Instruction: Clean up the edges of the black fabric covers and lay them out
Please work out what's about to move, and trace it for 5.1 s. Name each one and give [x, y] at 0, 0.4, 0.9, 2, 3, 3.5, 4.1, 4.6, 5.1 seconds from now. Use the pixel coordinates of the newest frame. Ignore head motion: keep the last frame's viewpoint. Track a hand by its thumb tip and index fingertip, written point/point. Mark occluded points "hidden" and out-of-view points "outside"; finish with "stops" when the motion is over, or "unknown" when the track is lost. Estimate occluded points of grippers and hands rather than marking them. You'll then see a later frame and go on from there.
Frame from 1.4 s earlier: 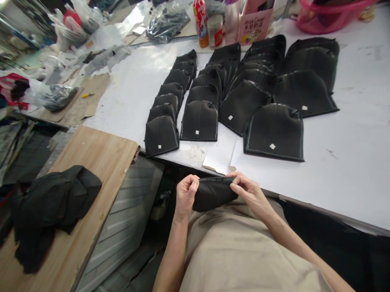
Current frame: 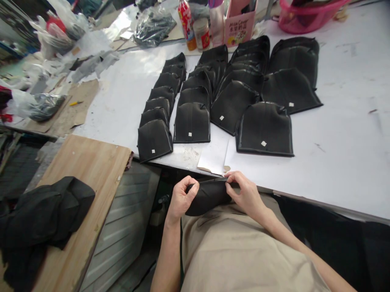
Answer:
black fabric cover: [207, 197] [207, 197] [208, 194] [216, 191] [223, 196] [226, 197] [227, 200] stops
left hand: [198, 184]/[194, 191] [197, 185]/[194, 193] [194, 186]/[194, 189] [215, 186]/[214, 190] [221, 186]/[218, 191] [226, 190]/[222, 195] stops
right hand: [229, 185]/[230, 186] [229, 183]/[230, 186] [226, 185]/[230, 187] [228, 187]/[222, 187] [227, 185]/[226, 185] [229, 190]/[224, 182] [228, 190]/[226, 188] [234, 202]/[229, 193] [234, 193]/[234, 195]

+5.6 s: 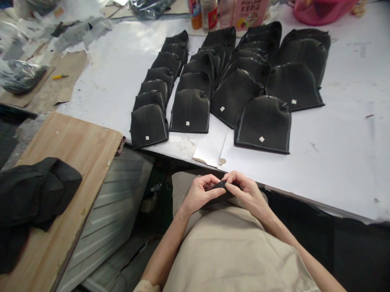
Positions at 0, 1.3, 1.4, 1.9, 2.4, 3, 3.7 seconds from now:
black fabric cover: [221, 191] [219, 195] [220, 197] [222, 196] [220, 196] [209, 193] [212, 189]
left hand: [225, 190]/[222, 188] [222, 181]/[216, 192] [222, 184]/[217, 192] [223, 185]/[220, 193] [228, 188]/[217, 196] [198, 178]/[192, 191] [196, 176]/[189, 187]
right hand: [227, 184]/[229, 188] [229, 191]/[236, 195] [228, 191]/[235, 195] [228, 183]/[233, 189] [227, 183]/[232, 189] [230, 186]/[236, 189] [230, 175]/[236, 177]

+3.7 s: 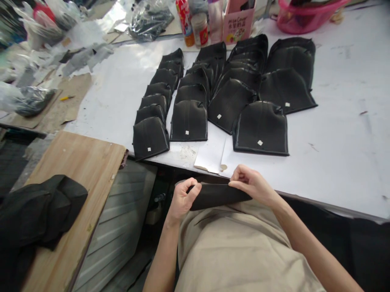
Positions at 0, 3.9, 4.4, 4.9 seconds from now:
black fabric cover: [216, 195] outside stops
black fabric cover: [261, 129] [192, 187] [199, 195] [208, 199]
left hand: [198, 184]/[192, 195] [194, 188]/[179, 171] [193, 200]/[189, 196] [169, 204]/[186, 188]

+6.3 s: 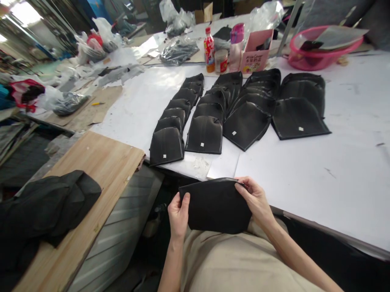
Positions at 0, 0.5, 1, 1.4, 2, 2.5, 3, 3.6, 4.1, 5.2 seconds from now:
black fabric cover: [216, 206] [215, 206] [216, 204] [220, 203] [227, 214] [226, 214] [227, 219] [229, 218] stops
left hand: [188, 194]/[191, 192] [186, 192]/[192, 195] [185, 193]/[189, 201] [187, 192]/[190, 187] [227, 199]/[217, 212] [224, 196]/[217, 211] [228, 200]/[225, 208] [228, 203]/[224, 209] [228, 203]/[225, 210] [237, 211]/[230, 210]
right hand: [236, 184]/[239, 187] [237, 182]/[239, 187] [237, 184]/[242, 189] [237, 190]/[243, 193] [229, 207]/[234, 208] [229, 208]/[237, 206] [230, 209]/[234, 213] [231, 203]/[232, 201] [236, 202]/[233, 202] [235, 207]/[238, 208]

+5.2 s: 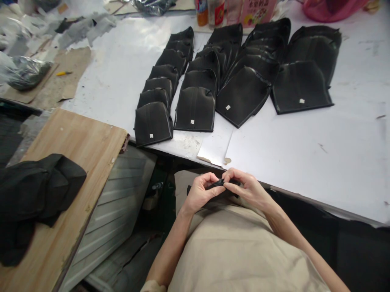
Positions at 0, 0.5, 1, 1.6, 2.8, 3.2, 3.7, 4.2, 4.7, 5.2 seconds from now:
black fabric cover: [218, 193] [219, 194] [219, 195] [211, 183] [214, 184] [217, 186] stops
left hand: [226, 189]/[219, 187] [228, 189]/[220, 189] [221, 184]/[217, 187] [194, 177]/[191, 183] [196, 176]/[193, 183] [204, 178]/[201, 185] [208, 178]/[208, 181] [200, 173]/[201, 179] [217, 176]/[211, 180] [214, 173]/[206, 178]
right hand: [224, 184]/[226, 185] [225, 184]/[228, 187] [225, 184]/[227, 185] [229, 181]/[232, 175] [228, 181]/[229, 181] [224, 177]/[227, 183] [223, 178]/[227, 184] [228, 176]/[233, 180] [222, 177]/[228, 180] [230, 175]/[234, 179]

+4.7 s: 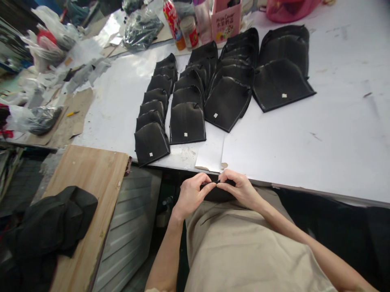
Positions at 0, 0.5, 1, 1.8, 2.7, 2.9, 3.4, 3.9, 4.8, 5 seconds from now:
black fabric cover: [217, 193] [215, 192] [215, 192] [213, 193] [213, 190] [214, 192] [215, 198] [217, 197] [215, 201] [216, 201]
left hand: [214, 184]/[210, 188] [211, 181]/[205, 187] [213, 185]/[203, 187] [214, 186]/[200, 186] [212, 184]/[202, 180] [211, 185]/[206, 183] [218, 185]/[214, 190] [224, 196]/[217, 195] [220, 183]/[218, 187] [221, 184]/[218, 187]
right hand: [218, 184]/[224, 186] [225, 180]/[231, 183] [224, 180]/[228, 183] [223, 180]/[230, 184] [222, 176]/[229, 180] [221, 178]/[229, 182] [222, 184]/[225, 189] [226, 178]/[227, 189] [224, 187]/[225, 190] [224, 185]/[225, 186]

